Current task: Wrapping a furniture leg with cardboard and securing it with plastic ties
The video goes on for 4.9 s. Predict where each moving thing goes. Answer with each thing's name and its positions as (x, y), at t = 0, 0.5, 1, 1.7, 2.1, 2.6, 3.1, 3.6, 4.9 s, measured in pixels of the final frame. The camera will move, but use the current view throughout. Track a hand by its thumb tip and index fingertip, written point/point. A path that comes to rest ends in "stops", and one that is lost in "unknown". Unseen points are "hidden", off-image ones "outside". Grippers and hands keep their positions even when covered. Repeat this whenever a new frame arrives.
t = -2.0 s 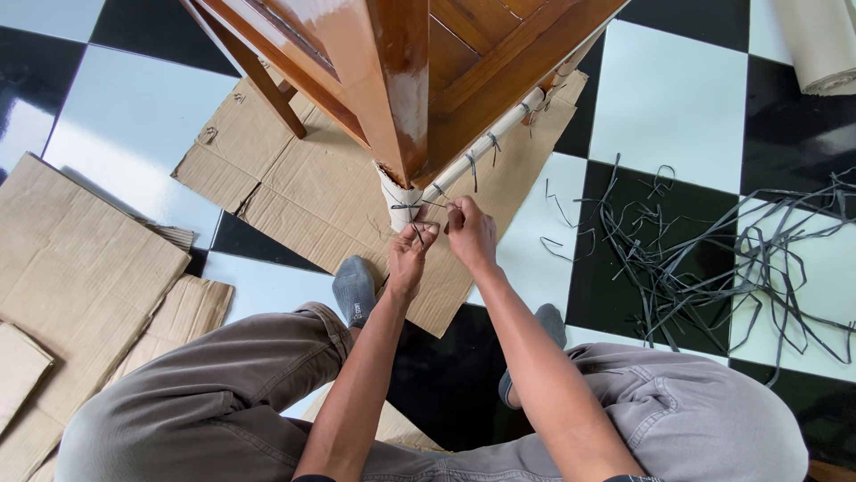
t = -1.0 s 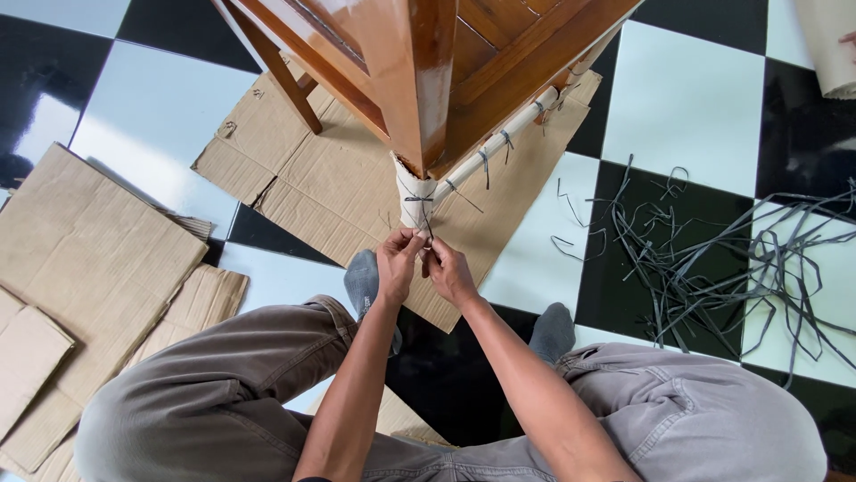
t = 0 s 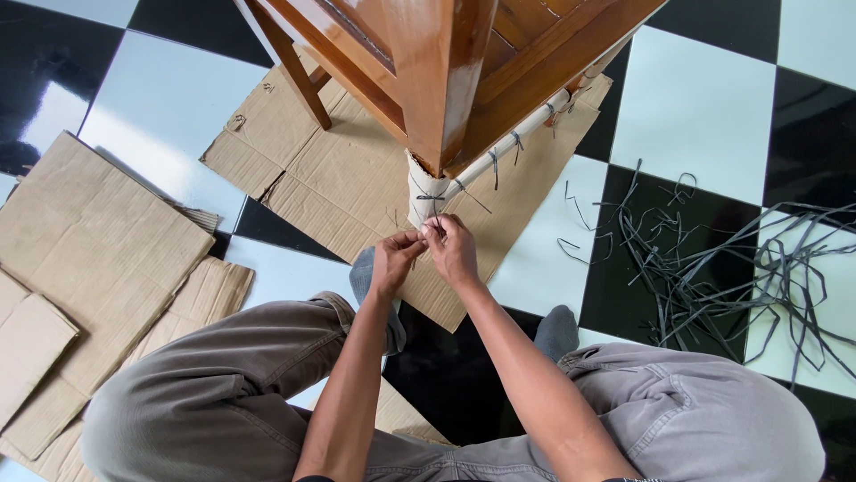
left hand: (429, 246)/(426, 241) (420, 231)/(416, 229) (421, 225)/(420, 227) (425, 232)/(423, 232) (420, 230)/(419, 231) (407, 214)/(417, 221) (421, 219)/(421, 221) (423, 226)/(418, 219) (408, 213)/(408, 215)
right hand: (424, 228)/(425, 227) (424, 239)/(427, 240) (452, 227)/(454, 229) (433, 230)/(427, 225) (435, 233)/(422, 224) (429, 224)/(427, 224) (430, 225)/(431, 226) (435, 228)/(425, 224) (438, 227)/(437, 227)

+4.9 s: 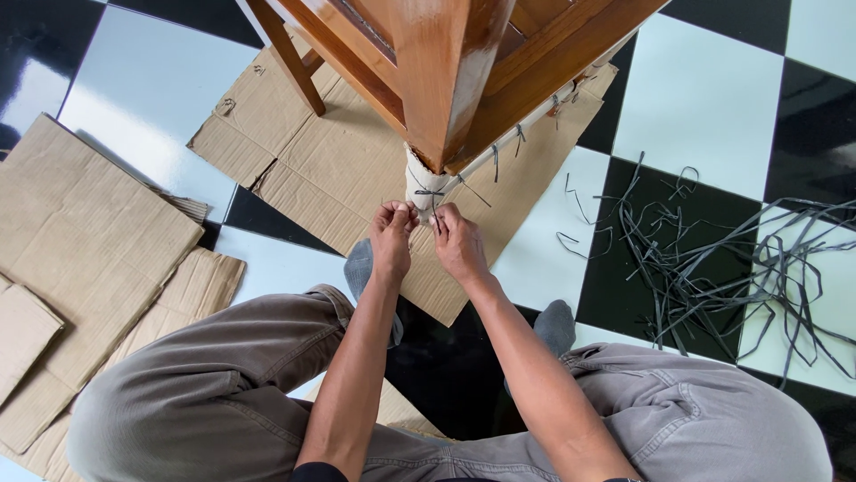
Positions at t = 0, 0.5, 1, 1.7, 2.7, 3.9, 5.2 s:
left hand: (404, 204)/(404, 207) (404, 205)/(406, 206) (406, 207)/(408, 209) (416, 212)/(417, 215) (423, 211)/(425, 215) (419, 210)/(423, 216) (422, 216)/(423, 209)

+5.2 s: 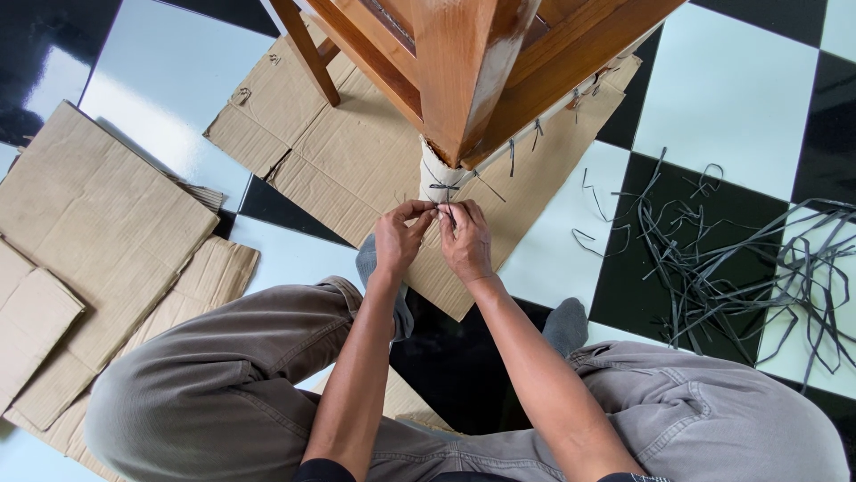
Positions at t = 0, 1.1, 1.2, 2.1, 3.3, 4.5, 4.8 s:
left hand: (433, 214)/(434, 207) (426, 210)/(426, 206) (425, 209)/(427, 205) (425, 211)/(427, 207) (438, 214)/(438, 216) (436, 214)/(435, 216) (432, 223)/(430, 229)
right hand: (442, 213)/(438, 210) (444, 214)/(444, 211) (448, 214)/(449, 214) (437, 225)/(442, 228) (446, 226)/(448, 227) (442, 249)/(444, 252) (462, 258)/(468, 262)

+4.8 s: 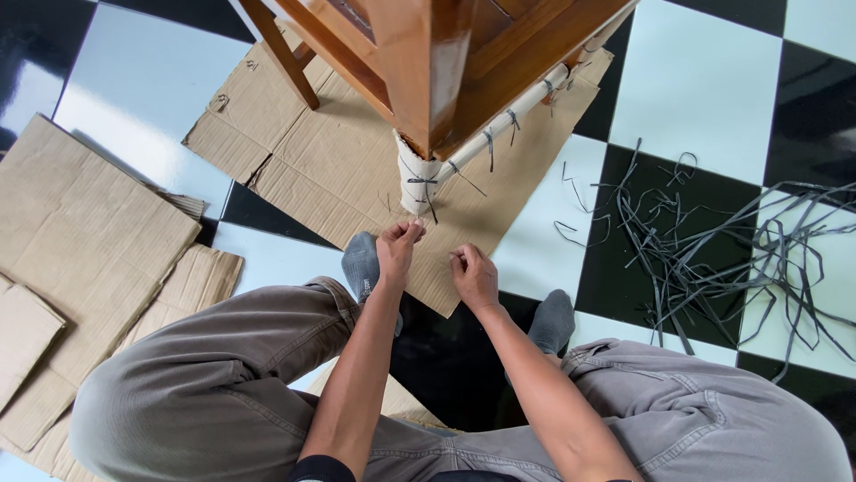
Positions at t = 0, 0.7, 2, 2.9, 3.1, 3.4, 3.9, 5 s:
thin black plastic tie: (572, 183) (572, 183) (572, 183) (442, 245) (441, 242) (440, 234) (435, 205) (424, 219)
left hand: (420, 222)/(418, 229) (477, 249)/(475, 255) (486, 270)/(483, 270) (438, 236)/(437, 241) (430, 233)/(430, 237) (416, 219)/(418, 224) (419, 204)/(413, 205) (406, 217)/(404, 220)
right hand: (450, 256)/(457, 260) (534, 253)/(540, 250) (576, 229)/(570, 218) (446, 254)/(451, 252) (447, 248)/(449, 249) (458, 247)/(460, 250) (464, 198)/(463, 205) (449, 222)/(447, 224)

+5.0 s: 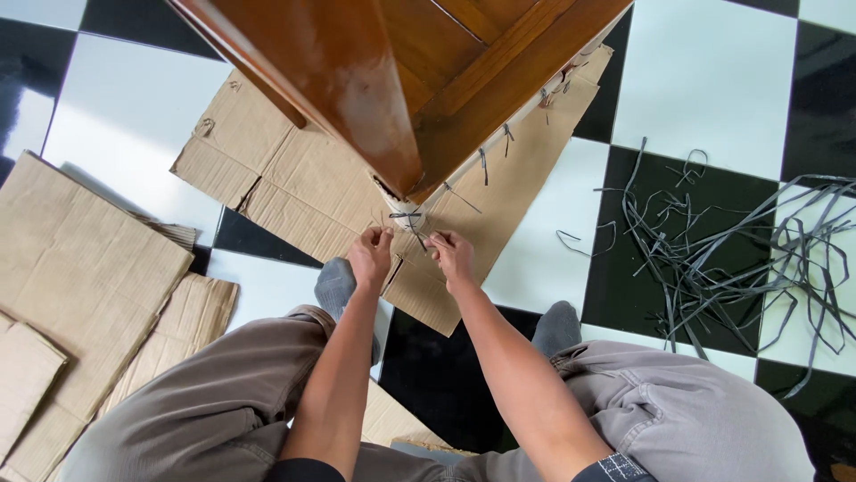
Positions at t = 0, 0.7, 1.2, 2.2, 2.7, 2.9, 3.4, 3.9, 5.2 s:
left hand: (390, 231)/(389, 234) (413, 237)/(413, 238) (412, 240)/(412, 241) (418, 241)/(417, 233) (416, 243)/(415, 237) (415, 239)/(415, 237) (419, 247)/(419, 244) (405, 248)/(408, 243) (409, 237)/(415, 223)
right hand: (433, 236)/(432, 237) (413, 250)/(414, 254) (422, 247)/(420, 244) (420, 238)/(419, 240) (419, 242)/(415, 238) (420, 243)/(417, 240) (420, 236)/(414, 233) (419, 237)/(413, 232) (426, 229)/(423, 234)

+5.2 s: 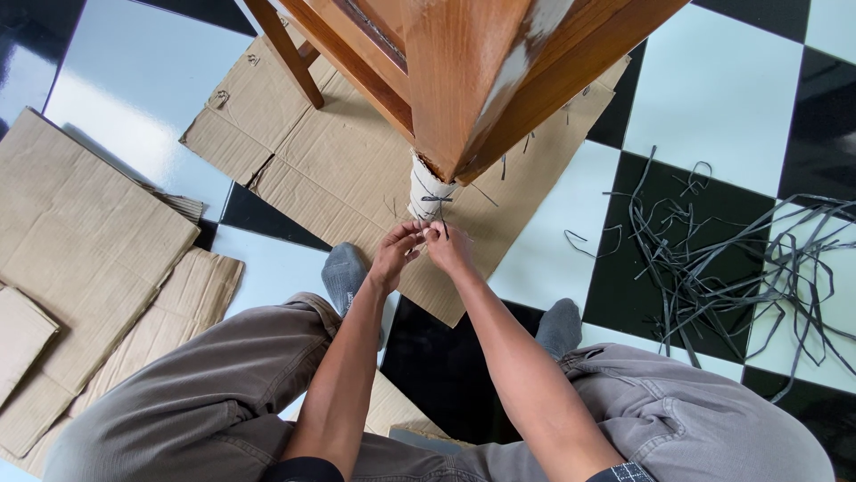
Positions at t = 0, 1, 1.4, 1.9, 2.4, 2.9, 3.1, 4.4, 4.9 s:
left hand: (416, 238)/(424, 223) (407, 226)/(404, 223) (403, 222)/(402, 222) (421, 232)/(418, 231) (404, 216)/(402, 215) (409, 226)/(408, 228) (427, 236)/(425, 238) (426, 248)/(428, 240) (417, 231)/(419, 224)
right hand: (433, 229)/(429, 234) (438, 228)/(437, 227) (446, 230)/(445, 229) (451, 235)/(449, 234) (447, 235)/(442, 232) (445, 246)/(443, 242) (429, 254)/(426, 257) (436, 230)/(424, 225) (427, 228)/(427, 225)

